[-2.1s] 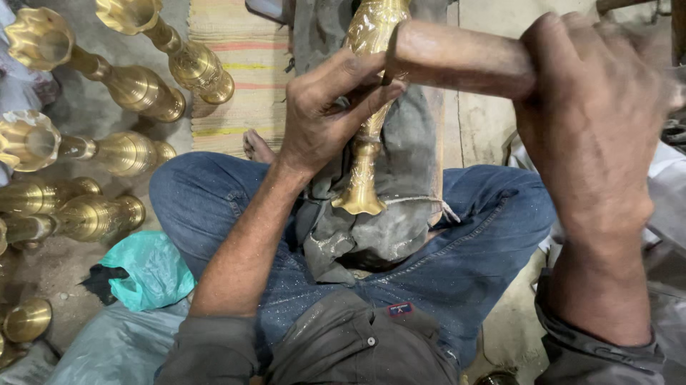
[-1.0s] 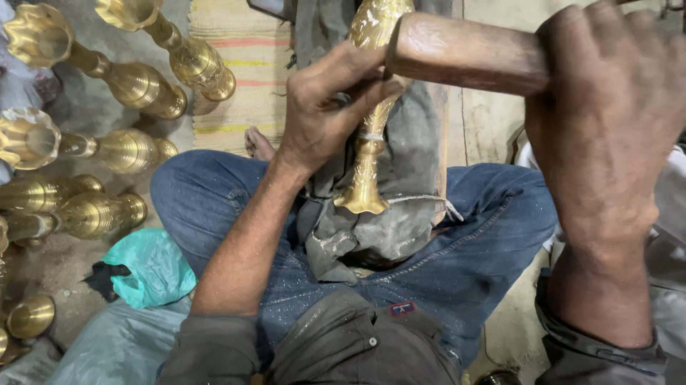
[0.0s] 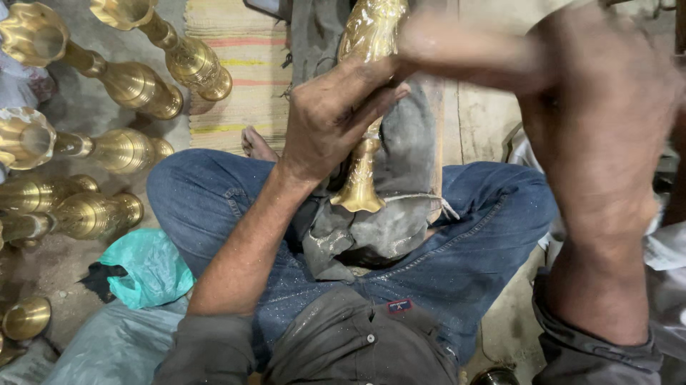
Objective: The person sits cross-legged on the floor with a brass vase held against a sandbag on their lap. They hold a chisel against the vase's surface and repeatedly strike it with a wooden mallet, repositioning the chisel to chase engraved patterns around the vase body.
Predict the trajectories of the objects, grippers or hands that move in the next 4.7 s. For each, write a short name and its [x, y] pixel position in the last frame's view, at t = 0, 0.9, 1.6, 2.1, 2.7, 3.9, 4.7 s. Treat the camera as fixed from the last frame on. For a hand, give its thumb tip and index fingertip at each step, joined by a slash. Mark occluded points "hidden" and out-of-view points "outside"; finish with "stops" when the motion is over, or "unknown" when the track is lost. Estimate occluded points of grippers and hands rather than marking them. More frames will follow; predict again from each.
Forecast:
dark metal chisel: [393, 78] [384, 66] [384, 67] [385, 68] [388, 70] [392, 60] [396, 60]
wooden mallet: [514, 60] [500, 47] [497, 53] [498, 51] [493, 56] [528, 45] [513, 56]
left hand: [400, 101]/[397, 68] [392, 95]/[390, 56] [390, 95]/[382, 59] [391, 94]/[388, 62] [395, 92]/[390, 59] [391, 96]/[394, 55] [401, 87]/[394, 43]
right hand: [550, 84]/[563, 66] [525, 49]/[551, 38] [523, 66]/[544, 60] [520, 71]/[538, 53] [514, 71]/[535, 53] [511, 77]/[538, 43] [520, 69]/[549, 57]

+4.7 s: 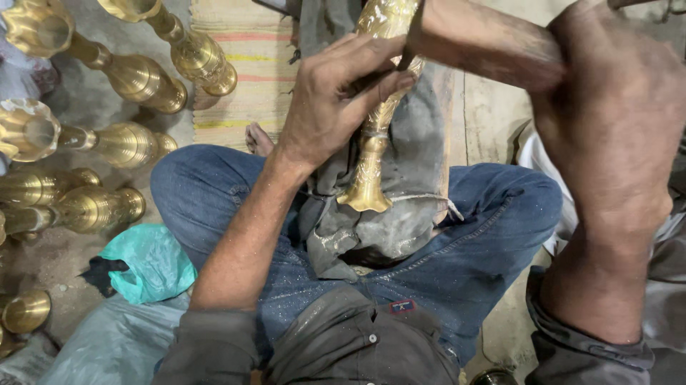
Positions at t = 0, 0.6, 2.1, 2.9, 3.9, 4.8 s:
wooden mallet: [525, 56] [531, 45] [513, 52] [512, 53] [572, 39] [621, 54]
left hand: [410, 85]/[404, 40] [405, 99]/[409, 58] [401, 91]/[405, 55] [405, 88]/[403, 60] [404, 92]/[413, 51] [404, 85]/[416, 45]
right hand: [532, 69]/[563, 57] [553, 80]/[569, 64] [524, 70]/[549, 49] [533, 65]/[555, 57] [517, 72]/[554, 44] [549, 92]/[564, 86]

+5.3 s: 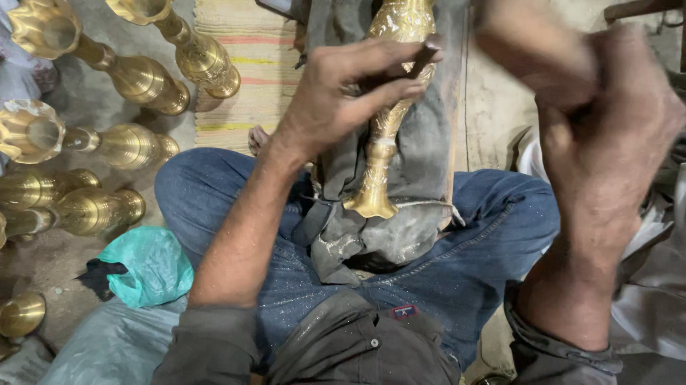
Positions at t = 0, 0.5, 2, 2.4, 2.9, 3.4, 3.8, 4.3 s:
engraved brass vase: [392, 94] [392, 94] [383, 106] [401, 103] [395, 214] [387, 227] [395, 214] [395, 214]
dark metal chisel: [423, 58] [430, 88] [338, 216] [344, 226] [335, 226] [333, 130] [358, 77] [388, 83]
wooden mallet: [552, 62] [576, 73] hidden hidden hidden hidden [479, 326] [559, 240]
left hand: [417, 97]/[425, 50] [418, 113]/[430, 75] [341, 222]/[345, 195] [354, 236]/[349, 213] [347, 229]/[333, 218] [334, 148]/[330, 124] [381, 100]/[373, 57] [396, 110]/[392, 65]
right hand: [561, 96]/[584, 85] [527, 88]/[558, 75] [389, 228]/[388, 200] [418, 217]/[426, 194] [408, 344]/[385, 305] [418, 309]/[396, 279] [385, 258]/[403, 236] [520, 251]/[548, 224]

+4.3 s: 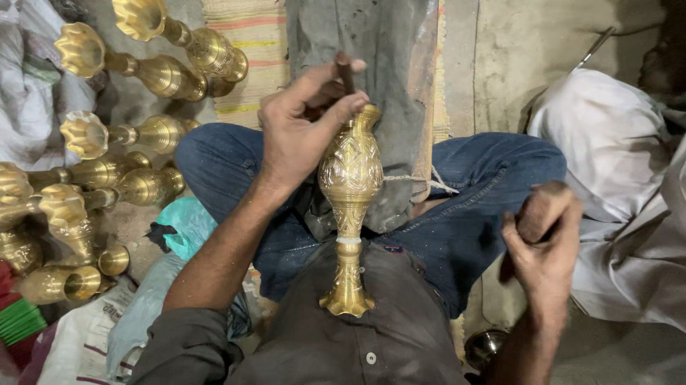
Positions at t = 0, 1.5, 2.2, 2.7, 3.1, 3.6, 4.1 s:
dark metal chisel: [346, 77] [369, 88] [373, 85] [373, 79] [371, 88] [377, 76] [378, 77]
wooden mallet: [543, 212] [477, 63] [480, 51] [473, 54] [478, 63] [478, 52] [504, 47]
left hand: [356, 101]/[348, 61] [373, 105]/[366, 70] [373, 110]/[368, 73] [374, 106]/[368, 70] stops
right hand: [502, 221]/[536, 195] [497, 76]/[506, 58] [486, 71]/[509, 51] [494, 69]/[509, 55] [497, 72]/[504, 57] [490, 69]/[505, 54] [486, 77]/[509, 63]

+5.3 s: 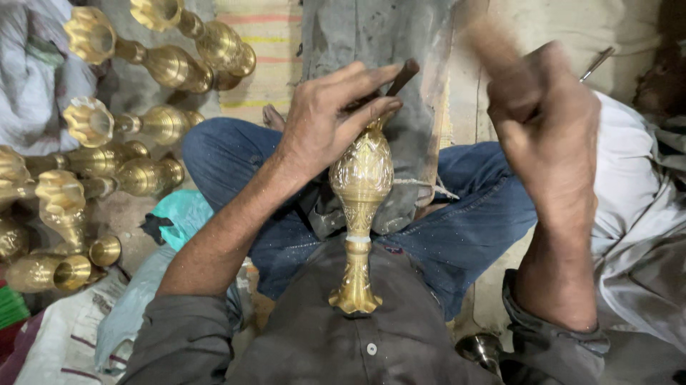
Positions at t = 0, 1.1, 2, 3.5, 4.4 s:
dark metal chisel: [400, 80] [399, 86] [365, 86] [370, 85] [372, 81]
wooden mallet: [509, 75] [483, 94] [471, 58] [488, 29] [487, 29]
left hand: [391, 109]/[395, 65] [393, 112]/[398, 67] [375, 106]/[365, 70] [377, 108]/[370, 78] [377, 103]/[370, 71]
right hand: [501, 99]/[515, 94] [502, 118]/[516, 101] [482, 95]/[497, 49] [507, 56]/[525, 29] [530, 53]/[532, 33]

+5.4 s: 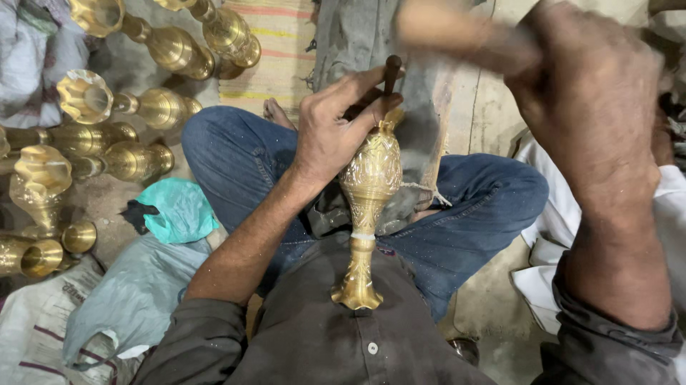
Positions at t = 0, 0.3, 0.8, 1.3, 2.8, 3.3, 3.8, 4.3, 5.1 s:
wooden mallet: [502, 47] [510, 37] [496, 61] [502, 56] [534, 28] [491, 61] [496, 64] [513, 46] [517, 55]
right hand: [527, 67]/[542, 54] [529, 70]/[539, 51] [531, 71]/[538, 64] [520, 65]/[539, 58] [512, 61]/[531, 33] [515, 79]/[528, 56] [507, 73]/[531, 58] [487, 76]/[526, 52] [491, 79]/[524, 63]

